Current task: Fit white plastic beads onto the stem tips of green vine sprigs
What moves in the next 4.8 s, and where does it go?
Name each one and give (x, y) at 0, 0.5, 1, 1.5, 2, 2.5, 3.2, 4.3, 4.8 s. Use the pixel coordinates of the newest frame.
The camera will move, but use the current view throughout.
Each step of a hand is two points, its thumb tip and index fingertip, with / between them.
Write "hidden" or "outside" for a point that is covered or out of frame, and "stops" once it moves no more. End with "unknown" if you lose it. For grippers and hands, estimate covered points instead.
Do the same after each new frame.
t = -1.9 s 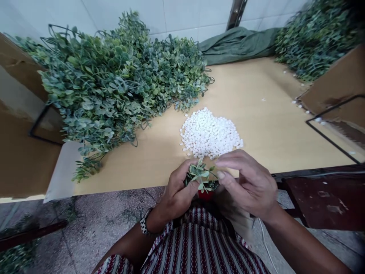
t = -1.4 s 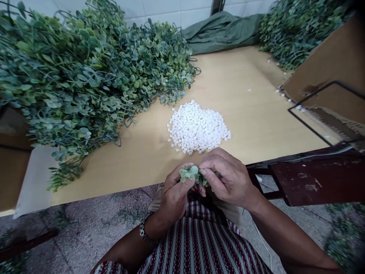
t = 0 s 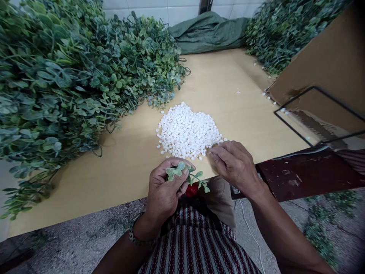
green vine sprig: (185, 174) (181, 173) (184, 174) (196, 178) (199, 177) (201, 178) (202, 182) (198, 185) (196, 181)
white plastic bead: hidden hidden hidden (202, 168) (205, 169) (207, 171) (207, 176) (205, 179) (204, 173)
left hand: (193, 166)/(189, 170) (188, 166)/(180, 167) (188, 166)/(182, 170) (201, 172)/(196, 180) (200, 174)/(196, 183) (202, 175)/(200, 183) (204, 178)/(201, 187) (204, 180)/(200, 189) (202, 175)/(198, 180)
right hand: (214, 153)/(210, 155) (221, 157)/(211, 156) (214, 152)/(211, 157) (204, 170)/(206, 173) (206, 171)/(208, 174) (210, 173)/(210, 178) (208, 176)/(210, 181) (206, 184)/(206, 182) (207, 184)/(202, 178)

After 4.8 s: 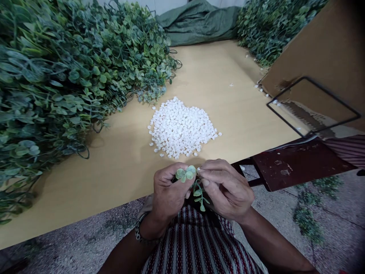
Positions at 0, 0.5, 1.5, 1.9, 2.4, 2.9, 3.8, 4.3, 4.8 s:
green vine sprig: (191, 179) (191, 173) (190, 200) (171, 184) (166, 183) (165, 180) (171, 174) (188, 177) (187, 178)
white plastic bead: (198, 170) (194, 164) (176, 173) (170, 176) (167, 174) (167, 172) (173, 167) hidden hidden
left hand: (197, 172)/(193, 178) (197, 166)/(190, 172) (208, 193)/(211, 194) (189, 177)/(186, 178) (189, 178)/(184, 177) (188, 174)/(185, 175) (193, 167)/(187, 167) (206, 169)/(203, 164) (201, 168)/(204, 175)
right hand: (203, 181)/(197, 175) (214, 184)/(209, 163) (208, 194)/(211, 194) (198, 155)/(194, 157) (202, 156)/(199, 161) (211, 156)/(199, 155) (210, 156)/(206, 160) (209, 165)/(206, 167) (209, 164)/(209, 169)

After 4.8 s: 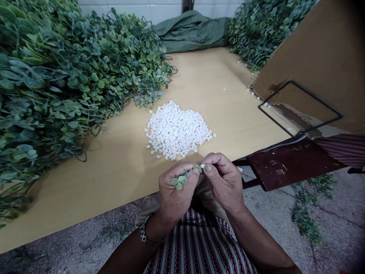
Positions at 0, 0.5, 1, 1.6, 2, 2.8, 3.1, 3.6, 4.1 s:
green vine sprig: (183, 178) (184, 178) (183, 178) (184, 178) (184, 178) (194, 181) (197, 182) (205, 180) (189, 178)
white plastic bead: (202, 166) (202, 166) (202, 165) (202, 165) (201, 166) (205, 167) (205, 172) (205, 181) (206, 190)
right hand: (204, 164)/(204, 169) (204, 166)/(204, 169) (205, 168)/(204, 168) (205, 169)/(205, 168) (204, 170)/(203, 169) (209, 173)/(206, 172) (214, 180)/(212, 172) (214, 176)/(214, 182) (201, 151)/(197, 153)

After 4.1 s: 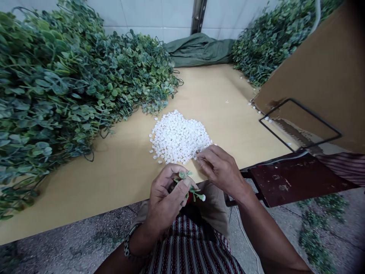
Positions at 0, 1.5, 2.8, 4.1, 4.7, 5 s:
green vine sprig: (188, 184) (190, 187) (197, 186) (197, 188) (204, 203) hidden
white plastic bead: hidden (204, 168) (204, 175) (202, 177) (212, 200) hidden
left hand: (191, 176)/(187, 178) (192, 178)/(196, 184) (198, 180)/(202, 189) (200, 180)/(204, 192) (209, 198)/(215, 204) unknown
right hand: (201, 159)/(197, 161) (206, 166)/(207, 171) (205, 177)/(204, 180) (204, 180)/(202, 183) (228, 170)/(224, 171) (214, 152)/(209, 151)

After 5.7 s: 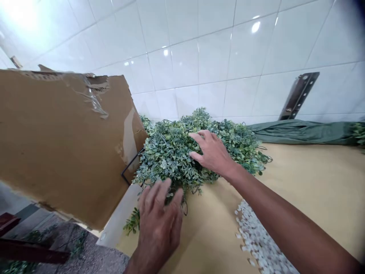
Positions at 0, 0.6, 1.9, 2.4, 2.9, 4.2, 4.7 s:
green vine sprig: hidden hidden hidden hidden hidden (214, 136) (229, 134)
left hand: (174, 205)/(181, 192) (164, 145)/(157, 131) (199, 210)/(210, 201) (200, 223)/(206, 195) (198, 183)/(193, 192) (170, 139)/(176, 134) (204, 129)/(210, 132)
right hand: (192, 151)/(190, 135) (193, 195)/(186, 192) (194, 159)/(188, 148) (200, 129)/(199, 133) (199, 146)/(197, 145) (225, 132)/(219, 133) (241, 135)/(232, 138)

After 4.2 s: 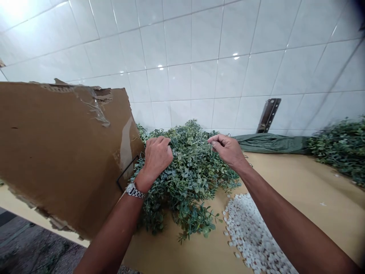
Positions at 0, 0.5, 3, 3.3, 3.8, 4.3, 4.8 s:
green vine sprig: (204, 145) (216, 144) outside outside outside outside outside
left hand: (166, 147)/(171, 143) (196, 139)/(201, 142) (212, 239)/(218, 244) outside outside outside outside
right hand: (213, 142)/(208, 143) (225, 144)/(218, 147) outside outside outside outside outside

